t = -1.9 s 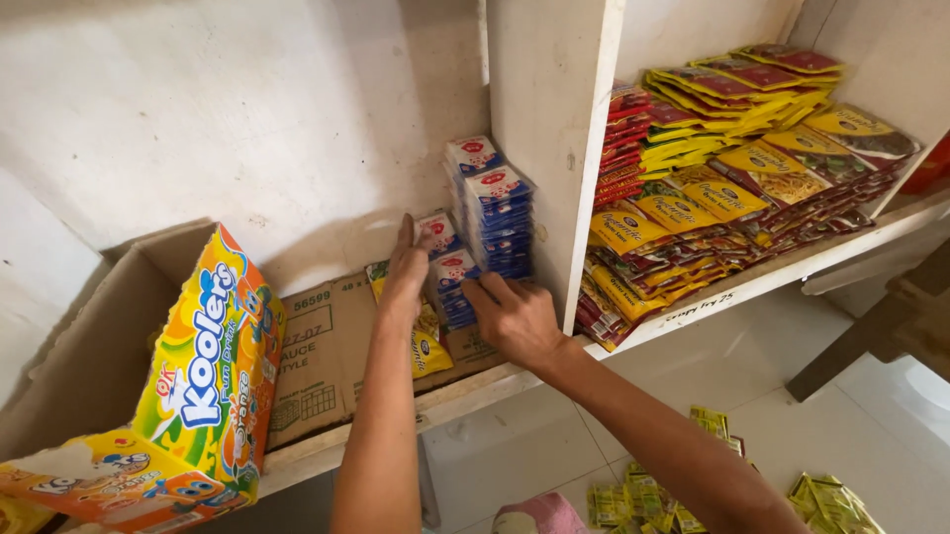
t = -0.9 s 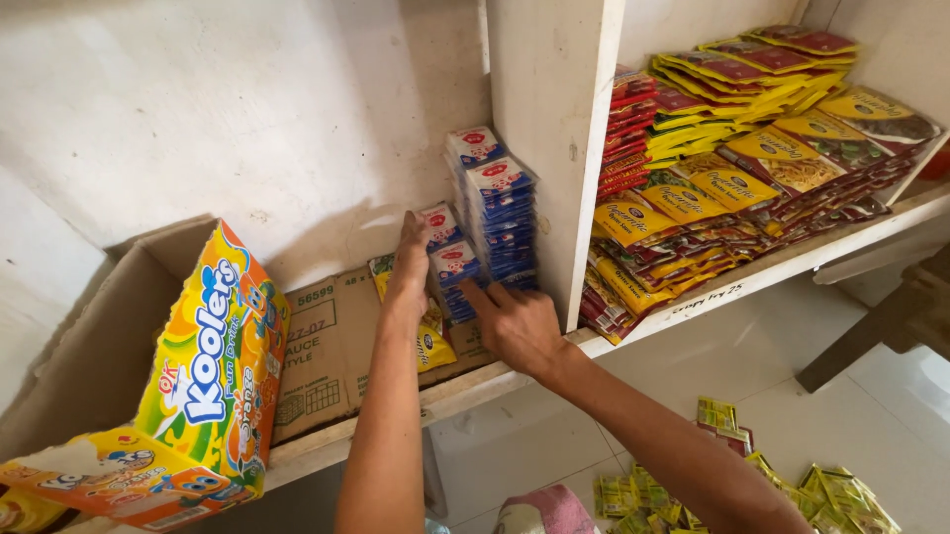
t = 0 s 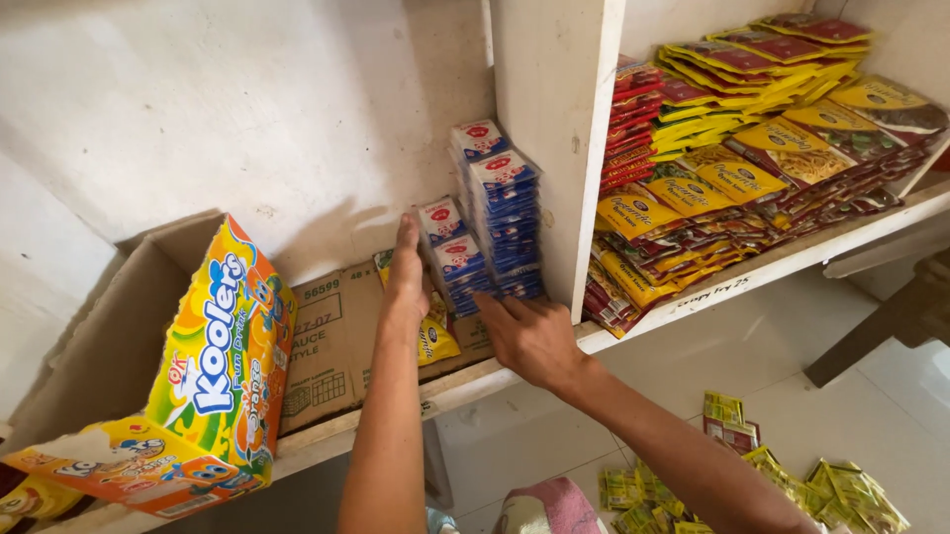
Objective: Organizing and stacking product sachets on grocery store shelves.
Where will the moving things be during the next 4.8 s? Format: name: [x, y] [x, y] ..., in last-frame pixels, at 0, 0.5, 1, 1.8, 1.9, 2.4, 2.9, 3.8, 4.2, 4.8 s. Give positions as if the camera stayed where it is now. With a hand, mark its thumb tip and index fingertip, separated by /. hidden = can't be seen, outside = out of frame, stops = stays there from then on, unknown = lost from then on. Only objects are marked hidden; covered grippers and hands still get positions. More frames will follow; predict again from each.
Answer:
white and blue twin sachet strip: hidden hidden hidden outside outside outside outside [755, 497] [715, 477] [700, 471]
left hand: [407, 217]/[434, 216] [402, 218]/[414, 219] [554, 350]/[513, 286] [681, 451]/[671, 437] [653, 450]/[639, 438] [648, 450]/[639, 445] [645, 450]/[637, 447] [715, 523]/[707, 504] [685, 477]/[686, 473] [678, 482]/[679, 472]
right hand: [490, 318]/[480, 294] [567, 435]/[573, 425] [663, 498]/[667, 497] outside outside outside outside [742, 505]/[729, 491] outside outside

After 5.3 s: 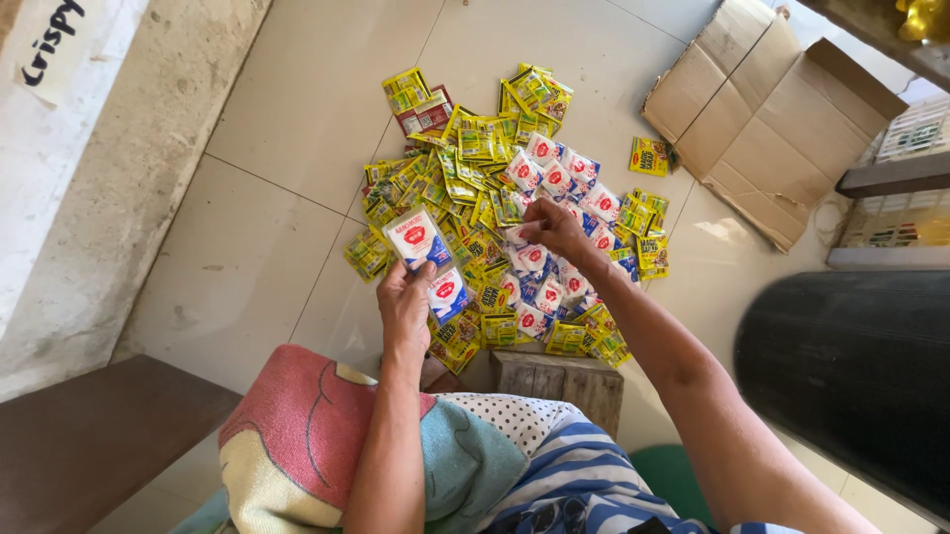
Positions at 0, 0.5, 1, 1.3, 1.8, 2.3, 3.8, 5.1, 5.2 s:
white and blue twin sachet strip: [430, 266] [433, 264] [431, 265] [428, 275] [410, 316] [319, 407] outside outside outside
white and blue twin sachet strip: [525, 245] [517, 234] [501, 223] [482, 231] [463, 259] [400, 293] hidden outside hidden
left hand: [431, 263]/[428, 249] [433, 261]/[431, 251] [435, 259]/[429, 241] [429, 262]/[422, 249] [401, 287]/[399, 267] [349, 339]/[333, 316] outside outside outside
right hand: [523, 233]/[525, 223] [532, 225]/[530, 208] [519, 224]/[514, 205] [501, 227]/[503, 225] [471, 239]/[460, 205] [413, 286]/[393, 258] unknown

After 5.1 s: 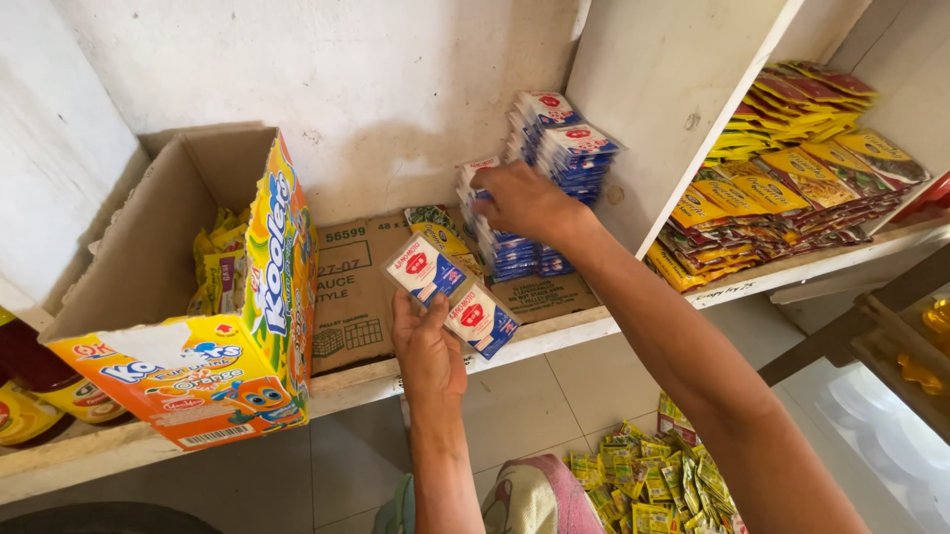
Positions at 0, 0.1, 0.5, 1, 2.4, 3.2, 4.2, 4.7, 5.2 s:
white and blue twin sachet strip: [451, 295] [452, 295] [450, 295] [451, 293] [491, 202] [496, 198] stops
left hand: [441, 297]/[422, 272] [442, 296]/[424, 272] [442, 296]/[420, 271] [437, 296]/[416, 272] [468, 197]/[464, 175] [486, 189]/[472, 181] [480, 197]/[464, 180] [581, 316]/[550, 269] [647, 440]/[641, 446]
right hand: [479, 208]/[477, 189] [474, 198]/[472, 189] [488, 294]/[485, 259] [529, 340]/[501, 315] [542, 253]/[532, 228] [537, 277]/[535, 243] [568, 366]/[574, 354] [635, 500]/[634, 483] outside

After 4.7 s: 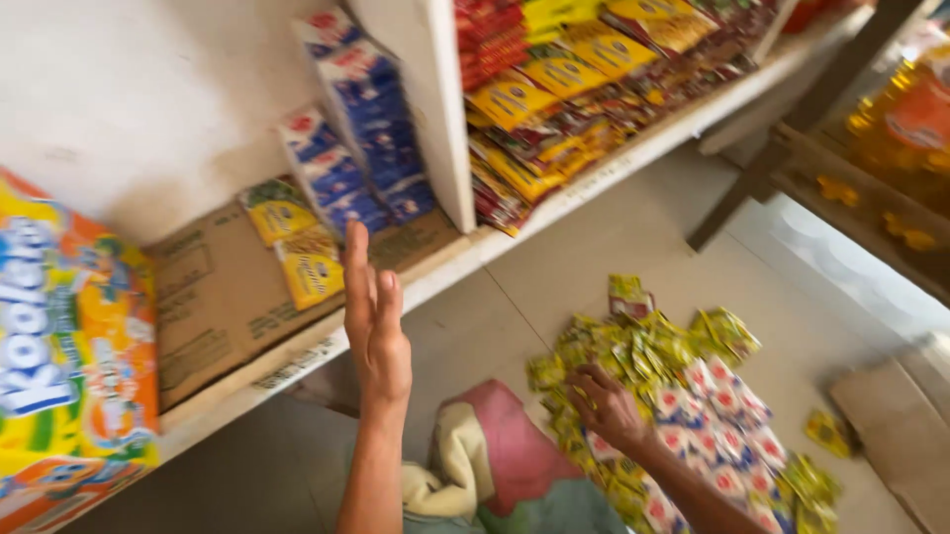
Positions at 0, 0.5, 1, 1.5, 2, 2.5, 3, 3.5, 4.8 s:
white and blue twin sachet strip: hidden [674, 407] [674, 407] [656, 403] [651, 384] [601, 372] [574, 366] [578, 346] [518, 328]
white and blue twin sachet strip: hidden hidden hidden hidden hidden hidden hidden [672, 467] [624, 358]
left hand: [385, 272]/[357, 225] [547, 347]/[545, 353] [514, 317]/[504, 300] [511, 321]/[505, 303] [521, 322]/[520, 306] [602, 394]/[583, 353] [571, 374]/[573, 339] [572, 346]/[568, 313] [521, 343]/[506, 301]
right hand: [571, 394]/[568, 379] [661, 468]/[654, 448] [676, 436]/[702, 425] [653, 414]/[660, 418] [658, 394]/[665, 372] [604, 373]/[597, 347] [684, 398]/[680, 397] [655, 454]/[679, 442] [638, 342]/[646, 336]

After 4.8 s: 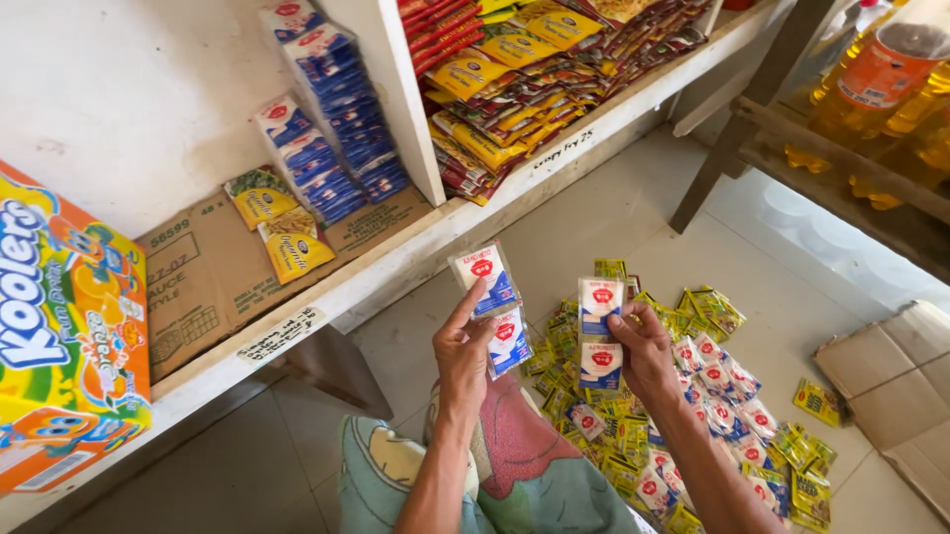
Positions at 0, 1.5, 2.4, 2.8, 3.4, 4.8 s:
white and blue twin sachet strip: [494, 309] [457, 317] [447, 308] [442, 310] [299, 238] [286, 143]
white and blue twin sachet strip: [601, 335] [474, 318] [503, 289] [512, 293] [506, 310] [512, 319]
left hand: [498, 324]/[482, 283] [457, 313]/[457, 311] [440, 316]/[422, 289] [437, 316]/[425, 288] [305, 241]/[267, 199] [287, 153]/[266, 117]
right hand: [614, 319]/[621, 313] [495, 329]/[499, 297] [523, 298]/[509, 279] [528, 296]/[512, 276] [522, 318]/[502, 297] [533, 328]/[510, 308]

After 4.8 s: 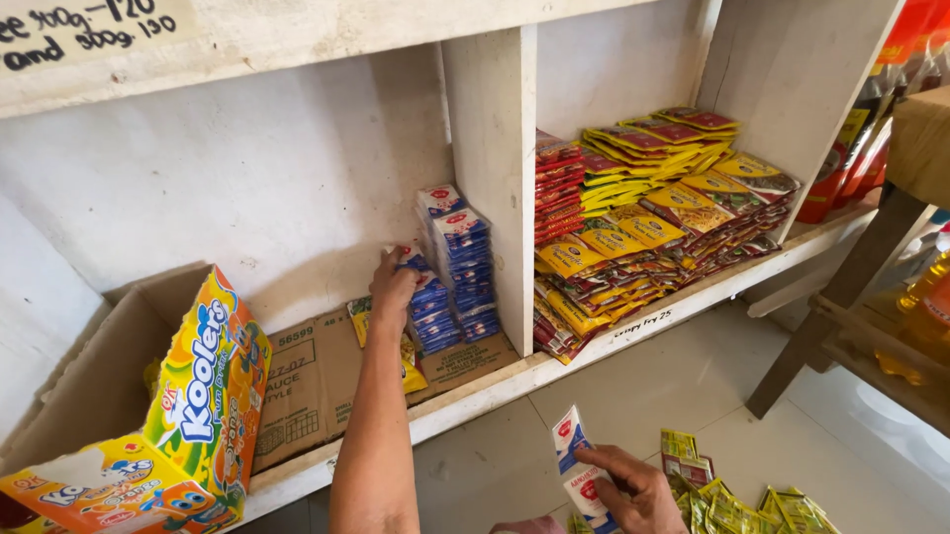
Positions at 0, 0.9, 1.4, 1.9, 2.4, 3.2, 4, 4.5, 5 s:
white and blue twin sachet strip: [583, 470] [570, 446] [536, 464] [490, 463] [498, 489] [457, 443] [423, 378] [397, 281] [406, 278]
left hand: [413, 278]/[404, 249] [453, 362]/[432, 324] [526, 474]/[515, 428] [480, 468]/[461, 424] [479, 481]/[471, 440] [457, 446]/[420, 397] [410, 376]/[394, 346] [396, 283]/[378, 255] [397, 264]/[394, 250]
right hand: [603, 486]/[582, 458] [593, 466]/[572, 432] [562, 479]/[545, 438] [557, 525]/[534, 485] outside/[526, 517] [523, 498]/[516, 485] [480, 426]/[474, 416] [440, 308]/[433, 301] [447, 306]/[435, 292]

